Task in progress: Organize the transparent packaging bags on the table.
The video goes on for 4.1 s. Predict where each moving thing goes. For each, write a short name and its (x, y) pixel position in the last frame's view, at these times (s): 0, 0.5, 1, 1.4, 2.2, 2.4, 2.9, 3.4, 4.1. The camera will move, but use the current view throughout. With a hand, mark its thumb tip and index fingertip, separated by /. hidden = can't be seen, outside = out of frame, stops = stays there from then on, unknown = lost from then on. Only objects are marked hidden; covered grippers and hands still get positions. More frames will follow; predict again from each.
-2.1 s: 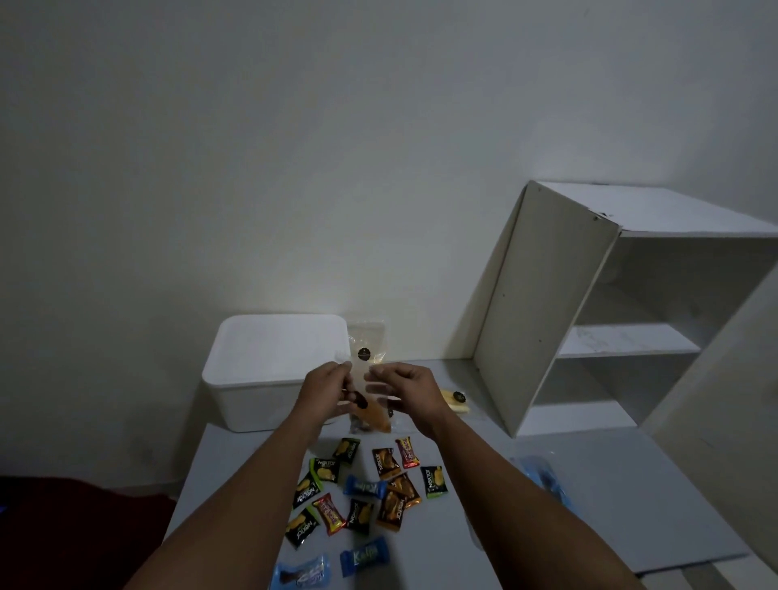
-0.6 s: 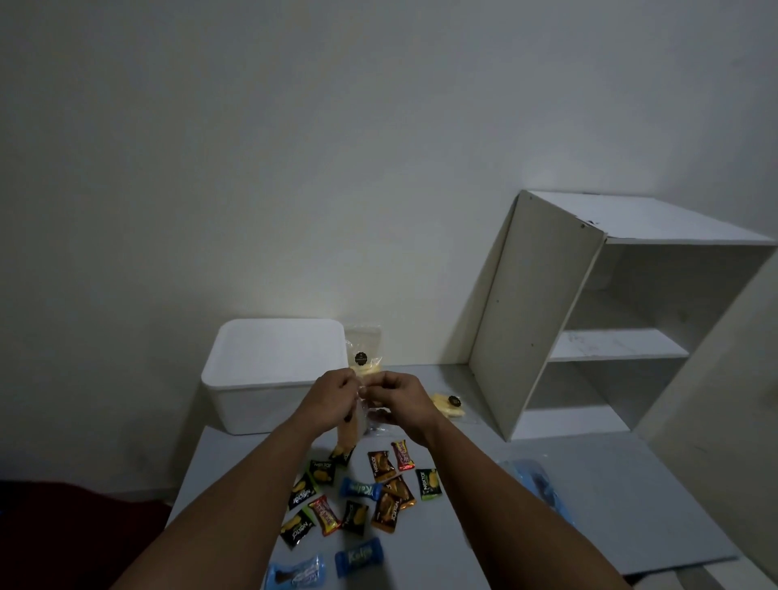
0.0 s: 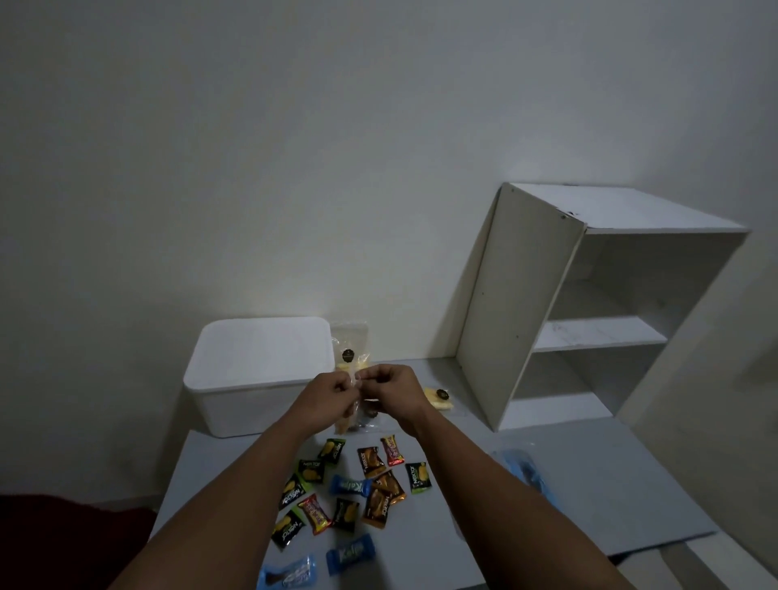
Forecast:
clear bag of orange snacks: (349, 412) (383, 398) (400, 360) (384, 345) (377, 348) stops
clear bag of dark snacks: (370, 417) (370, 417) (370, 417) (370, 417) (372, 417) (370, 418) (368, 390) (382, 405) (333, 422)
left hand: (356, 390)/(351, 404) (373, 378)/(371, 355) (388, 359)/(393, 362) (371, 349)/(367, 348) (368, 403)/(357, 399) (373, 411)/(358, 405) (362, 379)/(365, 393) (374, 378)/(366, 391) (324, 369)/(325, 377)
right hand: (359, 387)/(357, 382) (401, 382)/(396, 384) (410, 365)/(407, 362) (397, 357)/(395, 359) (391, 400)/(398, 408) (392, 401)/(393, 403) (386, 381)/(382, 380) (389, 383)/(393, 375) (357, 368)/(355, 374)

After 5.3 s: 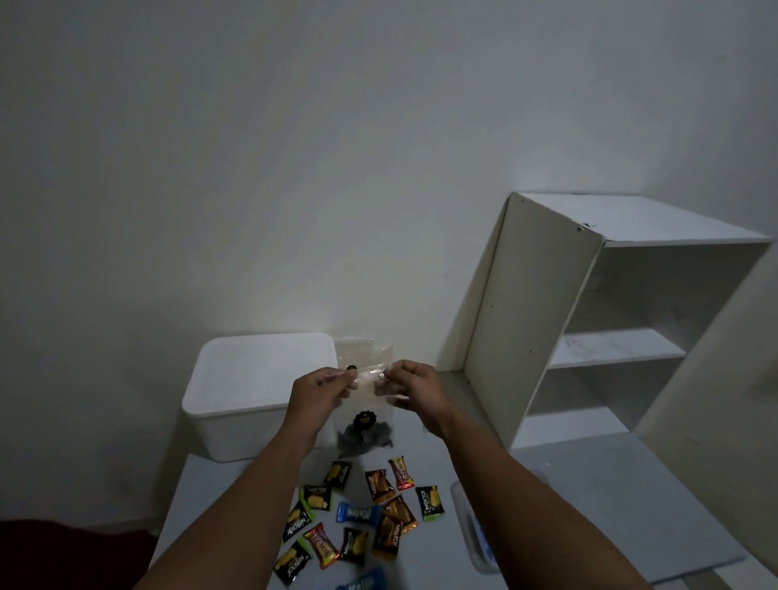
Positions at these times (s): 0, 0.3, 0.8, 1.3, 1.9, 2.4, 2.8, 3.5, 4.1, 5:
clear bag of dark snacks: (365, 421) (368, 430) (372, 426) (359, 454) (360, 447) (389, 429) (408, 413) (409, 363) (402, 364) (402, 364)
clear bag of yellow sticks: (448, 413) (448, 413) (448, 413) (448, 413) (448, 413) (448, 413) (448, 413) (448, 413) (441, 412) (385, 406)
left hand: (352, 374)/(354, 381) (365, 380)/(366, 385) (344, 376)/(336, 379) (357, 394)/(366, 405) (358, 392)/(366, 408) (380, 394)/(385, 405) (402, 374)/(404, 385) (393, 378)/(395, 381) (424, 402)/(421, 404) (383, 422)/(368, 416)
right hand: (385, 372)/(381, 379) (376, 384)/(377, 389) (390, 378)/(381, 381) (369, 388)/(364, 400) (375, 403)/(371, 404) (396, 410)/(389, 414) (422, 404)/(417, 407) (417, 356)/(409, 352) (434, 405)/(459, 391) (398, 392)/(413, 391)

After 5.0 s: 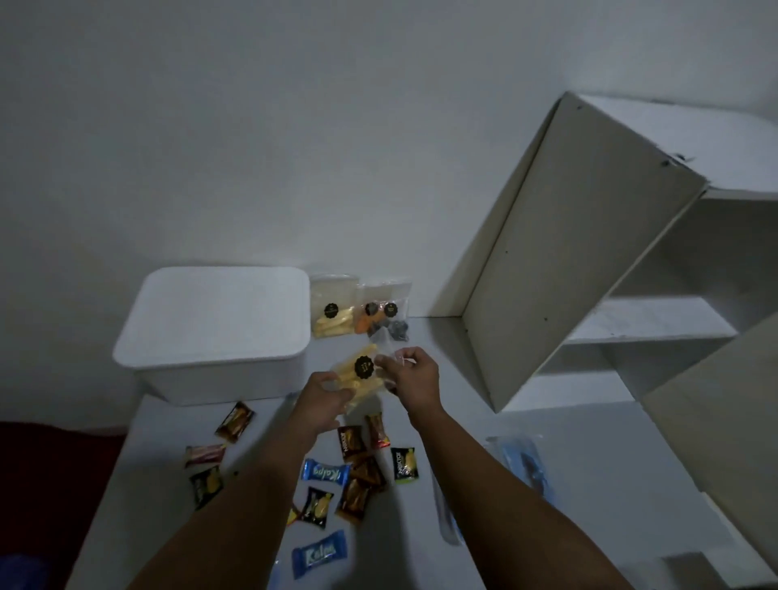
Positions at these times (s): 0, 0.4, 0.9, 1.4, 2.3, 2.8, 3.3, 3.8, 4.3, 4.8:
clear bag of yellow sticks: (361, 372) (321, 414) (303, 447) (306, 434) (292, 442) (307, 438) (322, 437) (315, 440) (312, 446) (307, 453)
left hand: (356, 392)/(340, 380) (315, 418)/(298, 413) (299, 404)/(301, 425) (299, 396)/(307, 396) (275, 375)/(287, 397) (285, 383)/(299, 398) (309, 389)/(317, 398) (295, 381)/(311, 392) (286, 380)/(305, 399) (297, 392)/(307, 409)
right hand: (377, 361)/(395, 360) (343, 380)/(344, 385) (314, 408)/(311, 402) (328, 390)/(323, 394) (326, 390)/(327, 399) (346, 387)/(340, 390) (339, 390)/(337, 395) (328, 387)/(328, 393) (319, 394)/(319, 401) (331, 399)/(324, 410)

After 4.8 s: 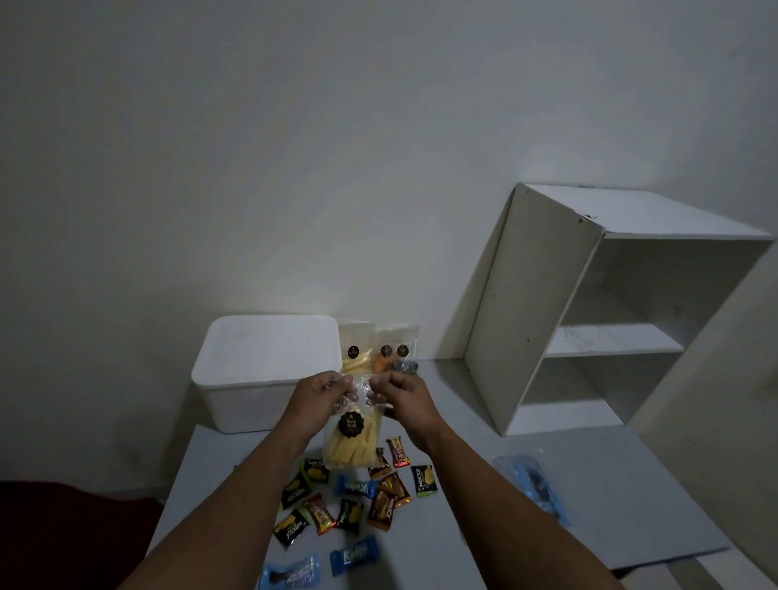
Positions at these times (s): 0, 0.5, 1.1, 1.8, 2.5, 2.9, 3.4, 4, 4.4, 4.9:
clear bag of yellow sticks: (354, 426) (351, 428) (348, 422) (359, 403) (373, 411) (399, 404) (428, 377) (432, 361) stops
left hand: (347, 377)/(354, 391) (337, 371)/(351, 393) (343, 365)/(346, 378) (344, 370)/(349, 385) (366, 387)/(369, 399) (392, 388)/(399, 379) (420, 362)/(421, 362) (429, 352)/(421, 347) (428, 353)/(423, 349) (389, 339)/(393, 339)
right hand: (372, 381)/(367, 389) (376, 381)/(369, 386) (365, 383)/(368, 394) (353, 376)/(352, 388) (378, 390)/(375, 394) (415, 390)/(411, 394) (442, 347)/(440, 352) (435, 350)/(437, 345) (443, 354)/(450, 348) (416, 354)/(418, 354)

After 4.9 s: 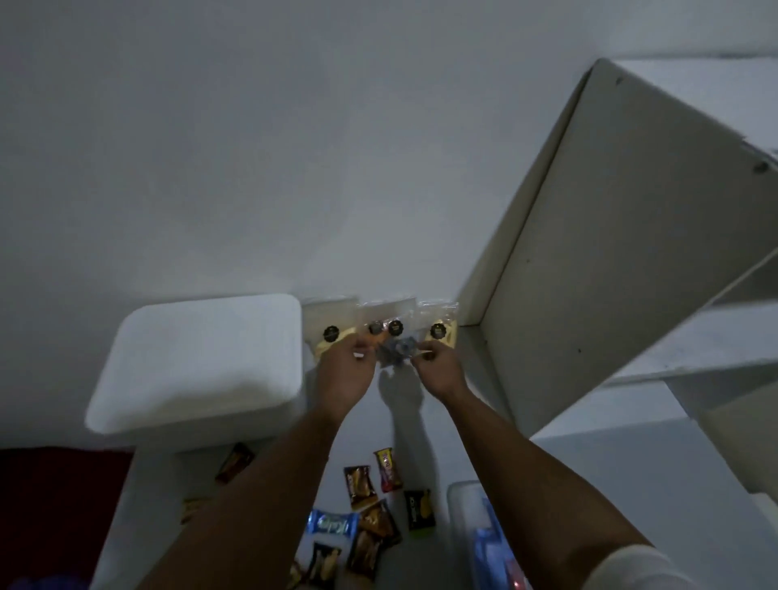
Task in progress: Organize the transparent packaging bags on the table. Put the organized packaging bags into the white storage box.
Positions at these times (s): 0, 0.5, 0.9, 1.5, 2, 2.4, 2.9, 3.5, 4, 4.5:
white storage box lid: (202, 360) (202, 360) (213, 355) (220, 324) (413, 395) (405, 413) (397, 404) (398, 396) (393, 400) (393, 400)
left hand: (366, 351)/(373, 346) (148, 368)/(136, 348) (121, 384)/(122, 388) (71, 368)/(80, 352) (330, 418)/(323, 414) (334, 441)/(335, 437) (344, 433)/(348, 420) (346, 419)/(345, 405) (361, 423)/(356, 404) (346, 397)/(324, 378)
right hand: (411, 357)/(414, 352) (287, 374)/(313, 356) (271, 385)/(292, 376) (316, 350)/(310, 346) (505, 421)/(495, 429) (489, 423)/(481, 428) (469, 430)/(471, 427) (468, 410)/(464, 406) (456, 406)/(459, 395) (400, 366)/(406, 359)

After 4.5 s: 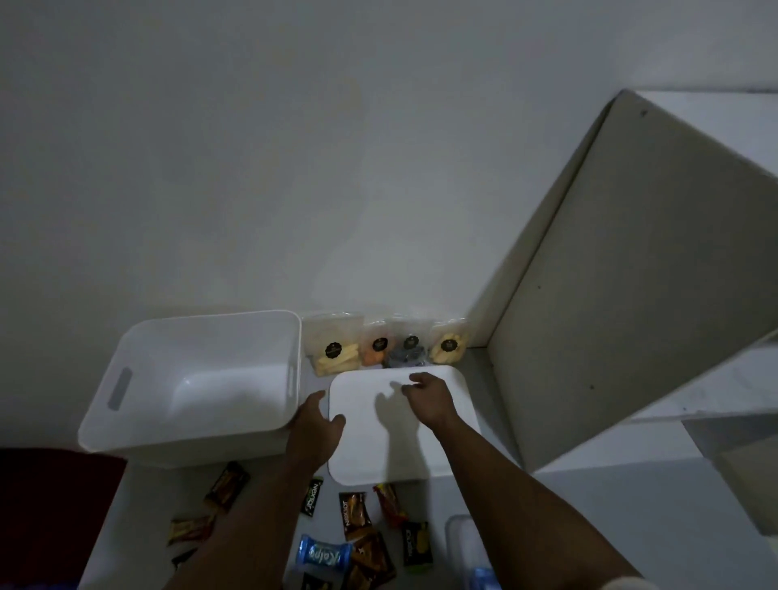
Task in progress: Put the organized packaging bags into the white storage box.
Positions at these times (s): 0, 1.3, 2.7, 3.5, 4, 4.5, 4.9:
clear bag of orange snacks: (377, 346) (377, 346) (261, 309) (236, 367) stops
clear bag of dark snacks: (410, 346) (410, 346) (410, 346) (410, 346) (410, 346) (410, 346) (435, 335)
clear bag of yellow sticks: (334, 347) (341, 346) (186, 317) (193, 370) (185, 375) stops
left hand: (343, 420)/(322, 398) (334, 339)/(319, 335) (137, 307)/(149, 311) (173, 361)/(143, 348) (284, 309)/(273, 290) (416, 333)/(393, 320) (419, 338)/(422, 341)
right hand: (401, 389)/(407, 381) (357, 340)/(390, 339) (272, 301)/(258, 295) (237, 350)/(242, 337) (350, 322)/(347, 319) (476, 335)/(486, 343) (460, 340)/(470, 346)

